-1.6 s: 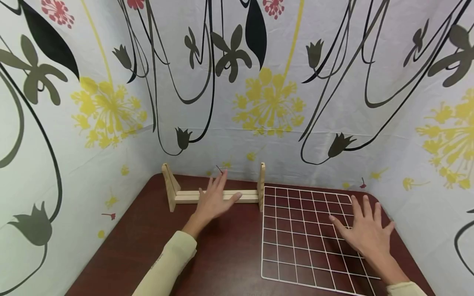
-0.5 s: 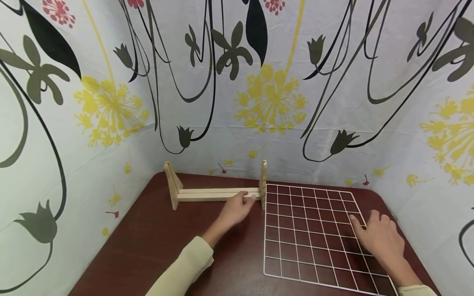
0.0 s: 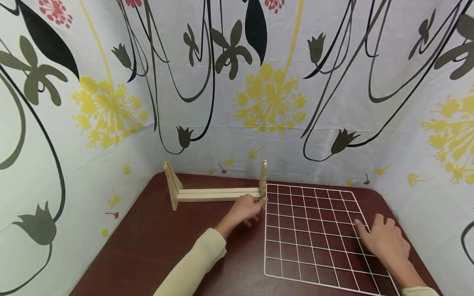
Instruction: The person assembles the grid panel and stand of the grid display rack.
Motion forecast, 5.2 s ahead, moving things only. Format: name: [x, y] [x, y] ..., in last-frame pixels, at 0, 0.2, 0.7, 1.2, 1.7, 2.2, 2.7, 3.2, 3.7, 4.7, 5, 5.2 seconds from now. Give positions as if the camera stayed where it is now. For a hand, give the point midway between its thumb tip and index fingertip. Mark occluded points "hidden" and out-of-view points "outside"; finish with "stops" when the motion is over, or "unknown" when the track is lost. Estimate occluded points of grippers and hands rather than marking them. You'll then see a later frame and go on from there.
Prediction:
white wire grid panel: [318, 231] [318, 231] [318, 231] [318, 231] [318, 230] [318, 230] [318, 231] [319, 228] [320, 226] [325, 218] [324, 213] [323, 208]
left hand: [268, 206] [270, 209] [271, 213] [269, 215] [269, 215] [270, 215] [271, 215] [270, 213] [272, 212] [273, 199] [272, 190] [269, 183]
right hand: [373, 220] [373, 222] [369, 224] [372, 230] [375, 234] [373, 240] [376, 239] [376, 238] [377, 234] [389, 225] [391, 220] [391, 215]

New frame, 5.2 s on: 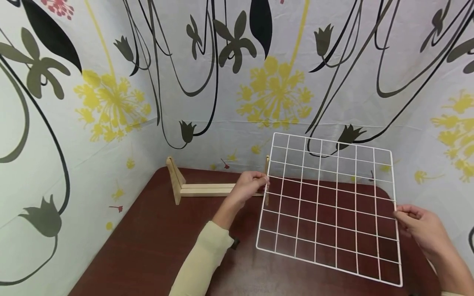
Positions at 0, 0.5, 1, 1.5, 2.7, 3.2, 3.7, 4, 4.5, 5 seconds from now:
white wire grid panel: [327, 205] [313, 195] [298, 189] [291, 190] [288, 183] [293, 184] [297, 182] [302, 183] stops
left hand: [273, 180] [259, 170] [248, 171] [242, 171] [236, 168] [239, 168] [242, 168] [244, 167] [245, 170] [246, 173]
right hand: [397, 213] [384, 206] [365, 203] [356, 200] [337, 185] [295, 184] [291, 172] [291, 167] stops

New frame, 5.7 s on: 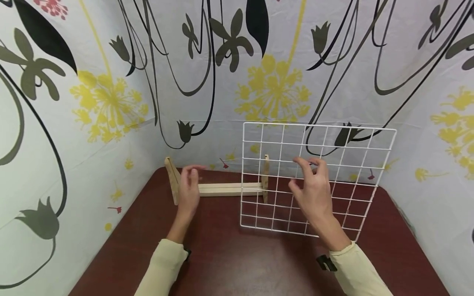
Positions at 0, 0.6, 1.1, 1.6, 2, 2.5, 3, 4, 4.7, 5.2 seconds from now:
white wire grid panel: [309, 183] [309, 182] [303, 183] [303, 187] [308, 186] [313, 186] [314, 186] [313, 181] [307, 169] [303, 157]
wooden rack stand: [220, 189] [220, 189] [221, 189] [226, 189] [239, 189] [250, 189] [264, 187] [276, 183] stops
left hand: [202, 168] [165, 158] [173, 166] [180, 165] [194, 165] [206, 165] [222, 162] [235, 158] stops
right hand: [300, 169] [300, 170] [293, 173] [293, 175] [296, 174] [300, 174] [301, 174] [302, 171] [297, 163] [291, 151]

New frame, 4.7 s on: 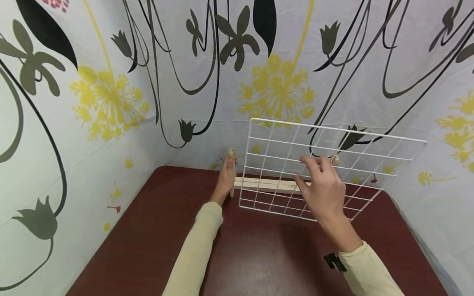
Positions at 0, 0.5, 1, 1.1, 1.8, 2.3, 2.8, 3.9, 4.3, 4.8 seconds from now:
white wire grid panel: [313, 173] [309, 161] [309, 156] [309, 154] [304, 144] [307, 139] [305, 130] [299, 116] [296, 112] [297, 109]
right hand: [302, 166] [297, 153] [295, 146] [295, 144] [290, 139] [289, 133] [290, 124] [284, 110] [285, 104] [287, 103]

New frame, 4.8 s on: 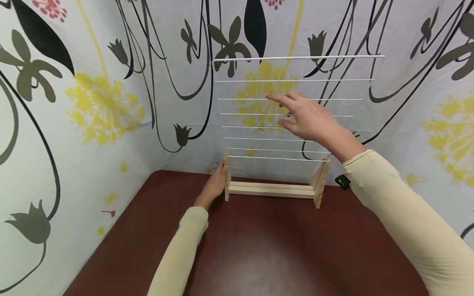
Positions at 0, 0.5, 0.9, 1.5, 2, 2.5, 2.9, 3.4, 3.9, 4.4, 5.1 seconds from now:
white wire grid panel: [287, 113] [287, 112] [287, 112] [287, 113] [287, 113] [286, 116] [285, 117] [286, 119] [284, 123] [284, 125] [283, 127]
left hand: [229, 161] [222, 119] [224, 78] [230, 60] [230, 61] [230, 64] [232, 67] [234, 70] [233, 75] stops
right hand: [278, 107] [276, 107] [276, 107] [279, 111] [304, 108] [379, 57] [371, 67] [366, 69] [361, 73] [362, 77] [360, 80]

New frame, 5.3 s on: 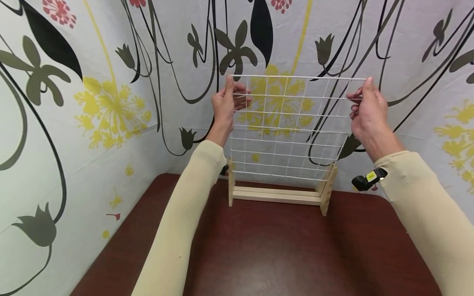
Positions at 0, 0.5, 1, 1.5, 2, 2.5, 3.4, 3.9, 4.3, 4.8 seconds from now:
white wire grid panel: [290, 132] [288, 137] [286, 144] [285, 147] [286, 151] [287, 152] [285, 157] stops
left hand: [241, 83] [239, 90] [239, 101] [237, 108] [240, 111] [240, 111] [241, 119] [239, 123] stops
right hand: [368, 86] [364, 92] [360, 100] [355, 105] [356, 112] [357, 113] [355, 122] stops

